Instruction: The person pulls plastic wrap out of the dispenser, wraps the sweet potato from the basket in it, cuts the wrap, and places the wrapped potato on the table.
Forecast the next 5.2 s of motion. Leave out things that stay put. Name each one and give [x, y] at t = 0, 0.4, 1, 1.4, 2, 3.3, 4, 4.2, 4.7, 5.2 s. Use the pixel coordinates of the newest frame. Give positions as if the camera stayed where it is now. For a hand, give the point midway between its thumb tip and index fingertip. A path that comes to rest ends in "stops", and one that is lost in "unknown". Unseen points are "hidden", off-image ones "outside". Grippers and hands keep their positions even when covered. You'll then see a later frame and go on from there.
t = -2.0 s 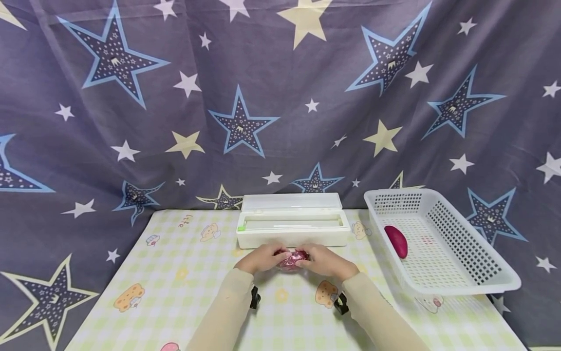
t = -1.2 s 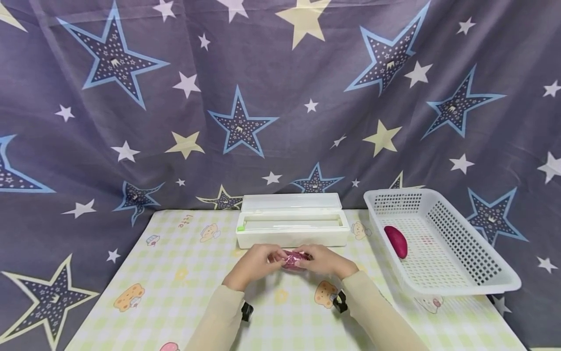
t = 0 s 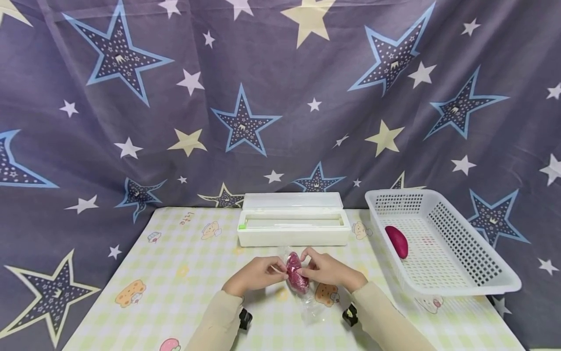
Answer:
left hand: [280, 273] [281, 274] [288, 288] [292, 298] [295, 290] [289, 268] stops

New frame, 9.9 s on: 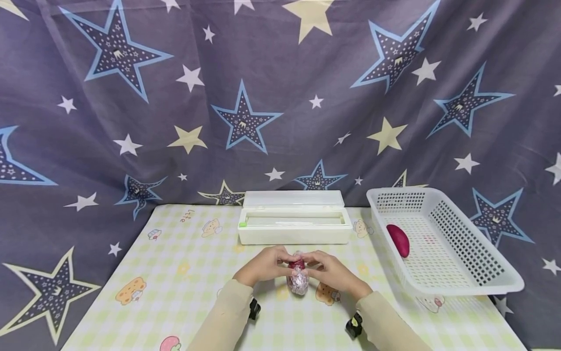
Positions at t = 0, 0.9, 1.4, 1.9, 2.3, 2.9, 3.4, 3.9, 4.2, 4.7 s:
purple sweet potato in plastic wrap: [298, 275] [298, 276] [295, 273] [292, 268] [291, 267] [289, 267] [290, 265] [291, 259] stops
left hand: [291, 264] [291, 266] [289, 281] [275, 271] [275, 265] [278, 259] [278, 256] [283, 251] [284, 260] [283, 255]
right hand: [294, 261] [293, 265] [292, 265] [296, 266] [293, 263] [288, 260] [288, 260] [293, 253] [294, 253] [294, 249]

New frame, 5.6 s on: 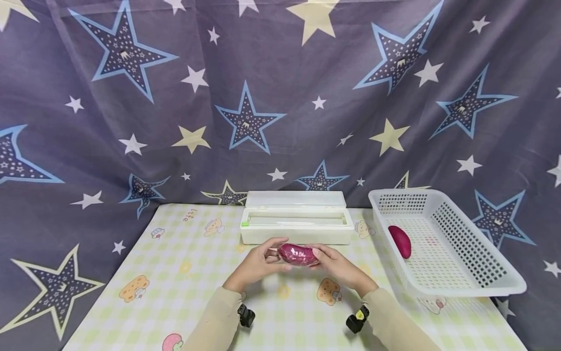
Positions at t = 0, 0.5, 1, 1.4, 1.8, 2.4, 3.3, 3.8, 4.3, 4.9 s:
purple sweet potato in plastic wrap: [297, 254] [293, 253] [287, 251] [273, 248] [255, 247] [230, 245] [213, 247] stops
left hand: [282, 251] [277, 248] [271, 246] [256, 243] [238, 245] [210, 242] [194, 241] [194, 242] [193, 242] [188, 243]
right hand: [302, 247] [305, 245] [300, 248] [286, 246] [267, 245] [243, 243] [226, 251] stops

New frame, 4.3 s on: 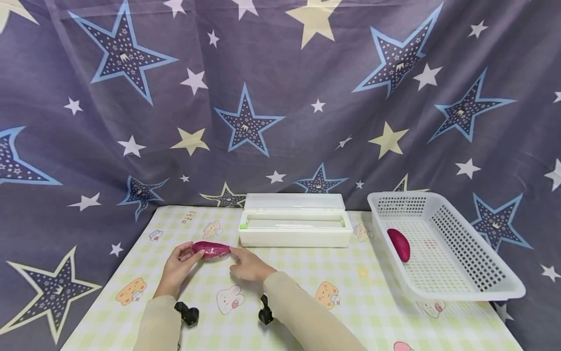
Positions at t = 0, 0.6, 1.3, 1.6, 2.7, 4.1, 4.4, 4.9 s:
left hand: [191, 245] [186, 245] [191, 241] [201, 238] [245, 223] [251, 225] stops
right hand: [223, 256] [226, 253] [236, 250] [243, 248] [300, 224] [326, 221] stops

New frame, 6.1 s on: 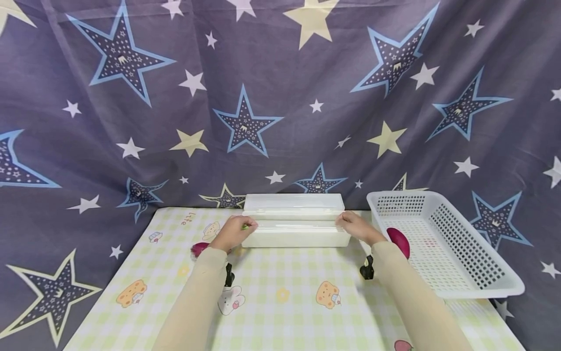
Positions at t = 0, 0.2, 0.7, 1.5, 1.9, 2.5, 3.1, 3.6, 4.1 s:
sheet of clear plastic wrap: [295, 224] [296, 223] [296, 221] [297, 218] [298, 216] [298, 211] [298, 208] stops
left hand: [251, 225] [251, 223] [250, 220] [248, 215] [247, 213] [244, 206] [243, 199] [242, 195] [240, 193]
right hand: [330, 221] [330, 220] [333, 216] [336, 211] [338, 208] [342, 201] [346, 197] [352, 192] [354, 189]

